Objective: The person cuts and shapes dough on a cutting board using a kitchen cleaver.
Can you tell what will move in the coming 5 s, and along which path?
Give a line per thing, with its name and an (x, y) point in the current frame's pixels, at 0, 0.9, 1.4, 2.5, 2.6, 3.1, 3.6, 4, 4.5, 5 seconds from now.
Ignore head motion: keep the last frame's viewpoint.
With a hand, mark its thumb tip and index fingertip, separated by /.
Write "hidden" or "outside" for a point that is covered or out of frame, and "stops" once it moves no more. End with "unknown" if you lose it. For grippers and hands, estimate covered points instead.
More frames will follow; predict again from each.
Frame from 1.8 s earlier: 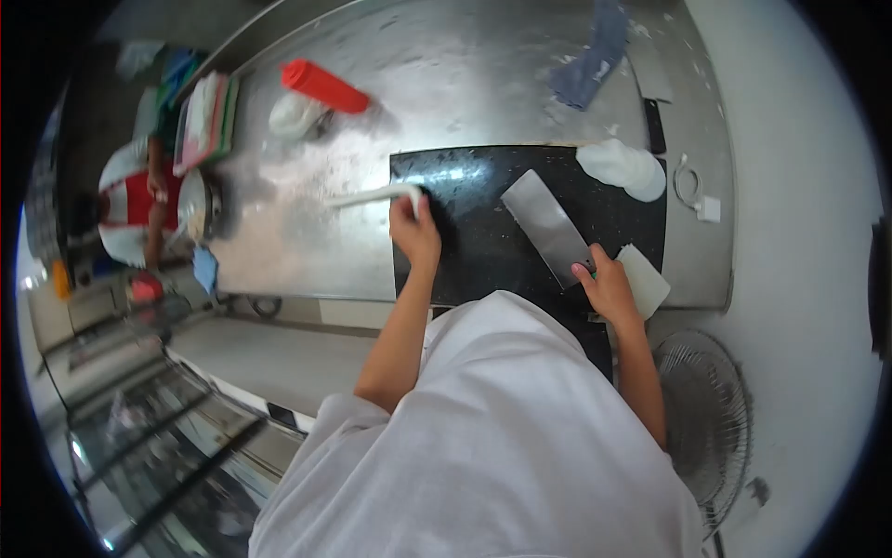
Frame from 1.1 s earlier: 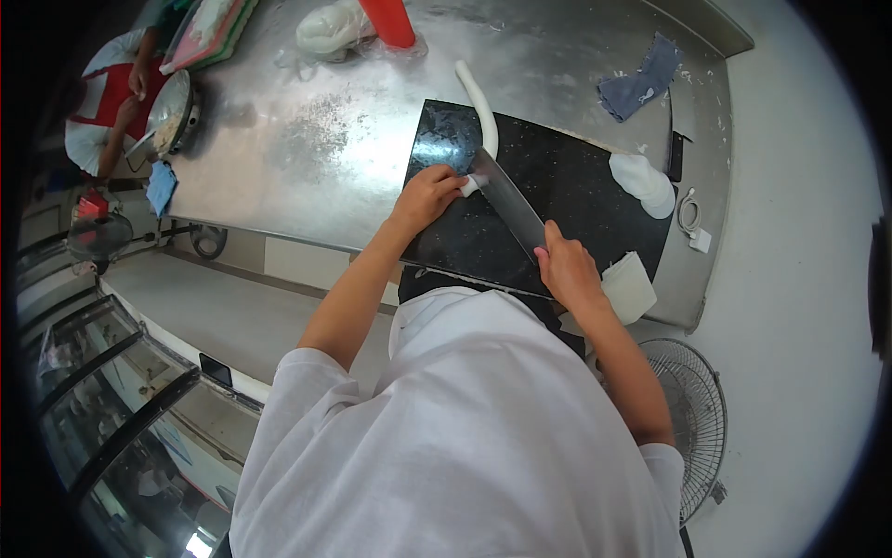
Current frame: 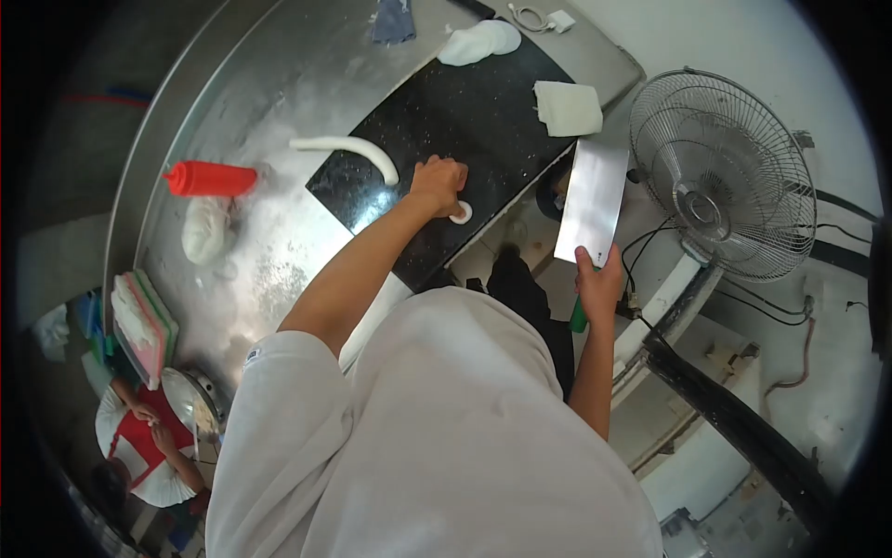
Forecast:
green-handled cleaver: (592, 204) (573, 118) (596, 187) (489, 185) (483, 199) (499, 175) (504, 189) (520, 177) (516, 173) (518, 151)
left hand: (464, 213)/(462, 187) (521, 190)/(490, 150) (495, 163)/(490, 132) (508, 172)/(515, 121) (507, 181)/(520, 129) (516, 177)/(532, 123) (519, 185)/(520, 127) (531, 173)/(530, 117) (532, 166)/(538, 113) (525, 153)/(541, 106)
right hand: (580, 245)/(591, 240) (582, 132)/(581, 151) (596, 202)/(589, 226) (486, 224)/(514, 202) (476, 236)/(507, 212) (490, 225)/(522, 199) (510, 230)/(531, 194) (525, 211)/(539, 177) (513, 220)/(529, 187) (526, 178)/(543, 155)

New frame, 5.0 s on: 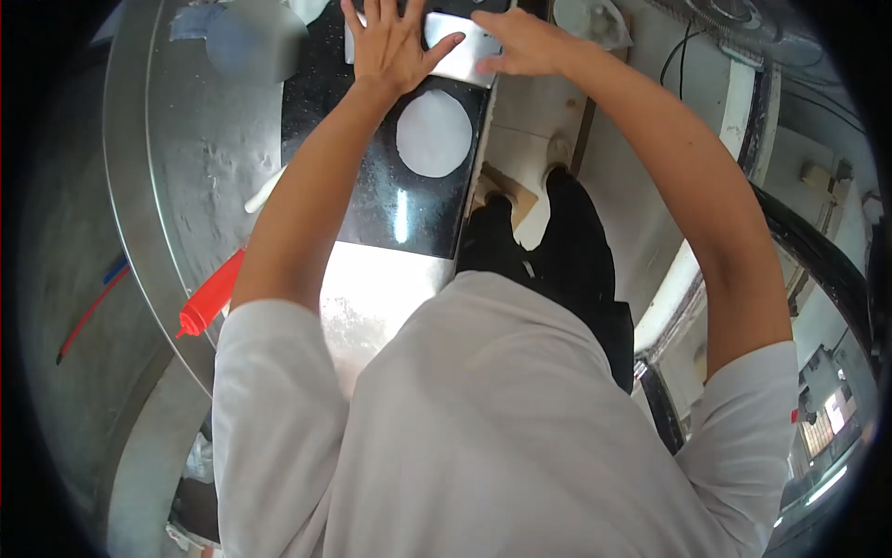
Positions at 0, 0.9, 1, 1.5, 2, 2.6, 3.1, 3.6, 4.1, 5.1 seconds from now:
green-handled cleaver: (449, 47) (490, 86) (448, 130) (456, 22) (431, 20) (410, 102) (390, 82) (391, 98) (383, 220) (362, 262)
small white dough piece: (433, 134) (410, 174) (410, 178) outside outside hidden hidden hidden hidden hidden
left hand: (457, 44)/outside (393, 163)/(395, 154) (397, 165)/(398, 156) outside (286, 23)/(271, 33) (491, 63)/(470, 58) (467, 77)/(443, 76) (470, 92)/(449, 91) (452, 180)/(438, 184) (406, 216)/(399, 225)
right hand: (482, 70)/(484, 30) (510, 148)/(536, 122) (473, 167)/(492, 132) (506, 51)/(518, 30) (508, 25)/(495, 4) (522, 98)/(498, 71) (489, 101)/(466, 72) (492, 123)/(465, 93) (487, 207)/(466, 175) (453, 230)/(430, 206)

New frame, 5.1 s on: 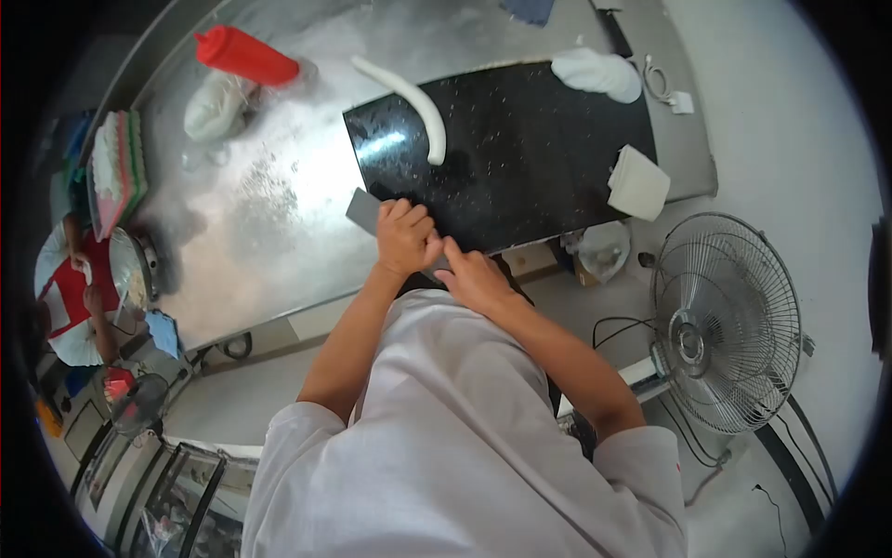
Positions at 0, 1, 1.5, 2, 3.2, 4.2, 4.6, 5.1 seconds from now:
green-handled cleaver: (369, 213) (578, 20) outside outside outside outside outside (488, 65)
black-handled knife: (610, 20) outside outside outside (573, 20) outside outside outside
left hand: (440, 235)/(430, 234) (569, 100)/(534, 116) (548, 52)/(513, 62) (537, 53)/(499, 58) (550, 78)/(532, 68) (507, 93)/(505, 87) (470, 167)/(478, 147) (506, 194)/(492, 180)
right hand: (443, 274)/(450, 245) (611, 31)/(625, 20) (594, 35)/(594, 46) (627, 29)/(629, 42) (626, 82)/(601, 79) (602, 66)/(594, 60) (618, 10)/(623, 28) (598, 18)/(613, 10)

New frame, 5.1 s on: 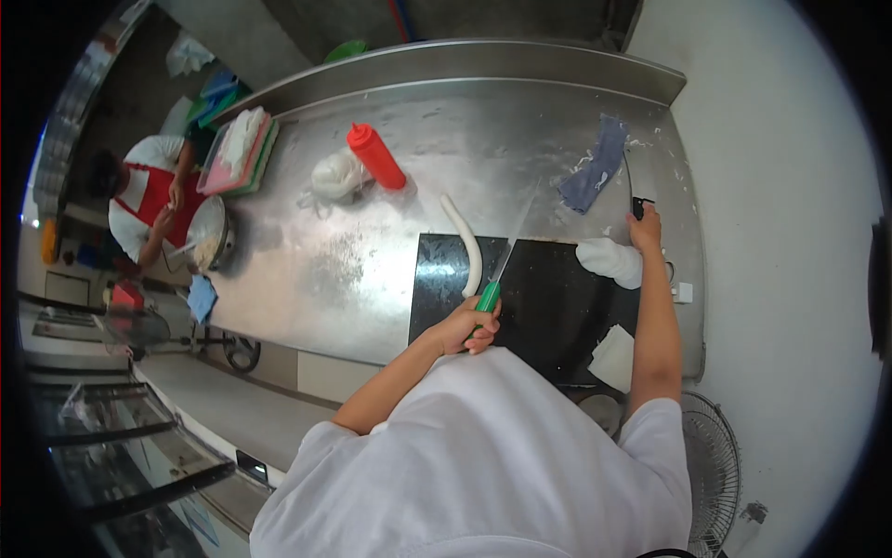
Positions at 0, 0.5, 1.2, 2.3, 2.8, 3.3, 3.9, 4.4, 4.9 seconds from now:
green-handled cleaver: (513, 240) (557, 270) (463, 295) (562, 413) (585, 412) (615, 370) (608, 378) (531, 429) (500, 377)
long white dough rope: (468, 241) (468, 241) (449, 242) (458, 244) stops
left hand: (495, 327)/(490, 316) (506, 330)/(493, 309) (429, 305)/(425, 291) (490, 352)/(495, 350) (509, 360)/(521, 346) (539, 380)/(555, 336) (535, 380)/(549, 354) (538, 360)/(550, 330) (515, 385)/(548, 345)
right hand: (627, 213)/(641, 205) (538, 306)/(535, 301) (490, 333)/(502, 328) (543, 447)/(539, 453) (563, 445)/(554, 450) (605, 390)/(589, 405) (594, 404)/(577, 418) (505, 443)/(506, 449) (487, 402)/(516, 397)

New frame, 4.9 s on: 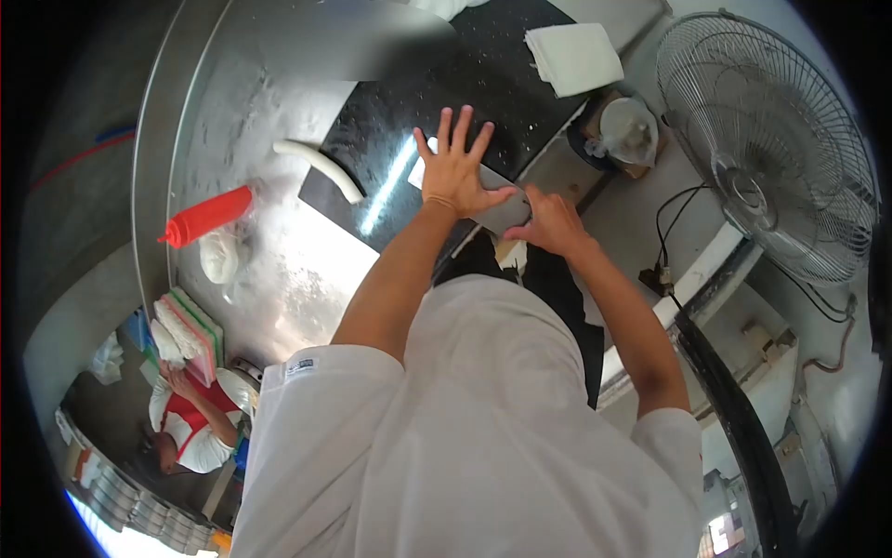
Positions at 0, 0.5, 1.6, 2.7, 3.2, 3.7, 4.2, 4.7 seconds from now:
green-handled cleaver: (491, 201) (495, 199) (525, 176) (514, 147) (544, 109) (428, 237) (486, 270) (508, 127)
small white dough piece: (478, 191) (478, 191) (478, 191) (478, 191) (478, 191) (463, 198) (472, 180) (418, 170)
left hand: (512, 191)/(490, 125) (513, 196)/(520, 126) (545, 175)/(543, 107) (535, 147)/(557, 80) (499, 158)/(539, 145) (469, 196)/(478, 172) (459, 175)/(470, 160) (421, 175)/(418, 150)
right hand: (510, 234)/(528, 198) (499, 239)/(526, 204) (545, 212)/(564, 172) (522, 193)/(548, 156) (536, 152)/(548, 128) (458, 279)/(467, 254) (519, 314)/(528, 291) (495, 182)/(511, 184)

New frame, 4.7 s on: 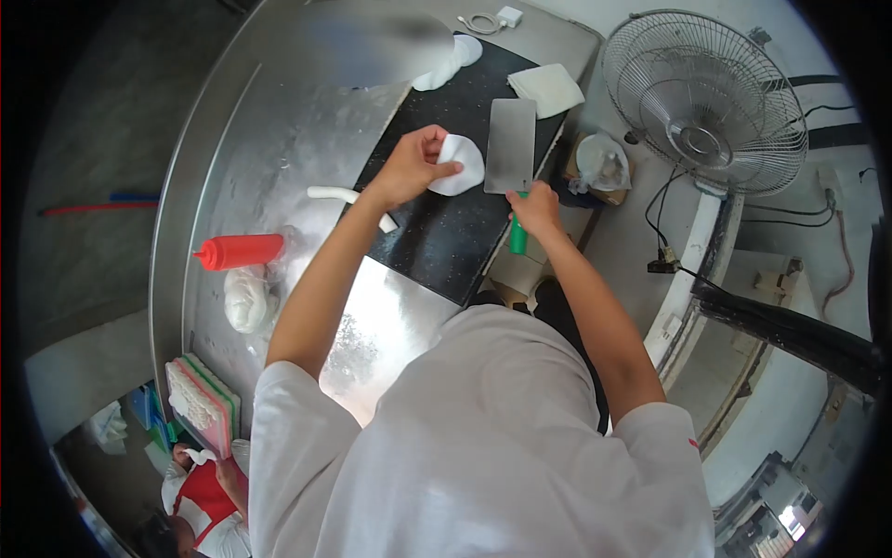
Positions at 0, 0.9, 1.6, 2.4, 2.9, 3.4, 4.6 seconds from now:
green-handled cleaver: (510, 148) (481, 142) (481, 142) (481, 142) (489, 126) (491, 133) (393, 232)
small white dough piece: (457, 165) (462, 230) (475, 235) (491, 205) (428, 71) (428, 70) hidden
left hand: (460, 169)/(455, 150) (464, 235)/(464, 218) (476, 239)/(470, 219) (460, 214)/(469, 199) (426, 73)/(415, 67) (406, 84)/(387, 82) (397, 264)/(385, 260)
right hand: (510, 192)/(522, 195) (468, 227)/(460, 208) (483, 235)/(475, 217) (505, 184)/(491, 174) (482, 200)/(469, 174) (488, 205)/(480, 191) (453, 213)/(457, 203)

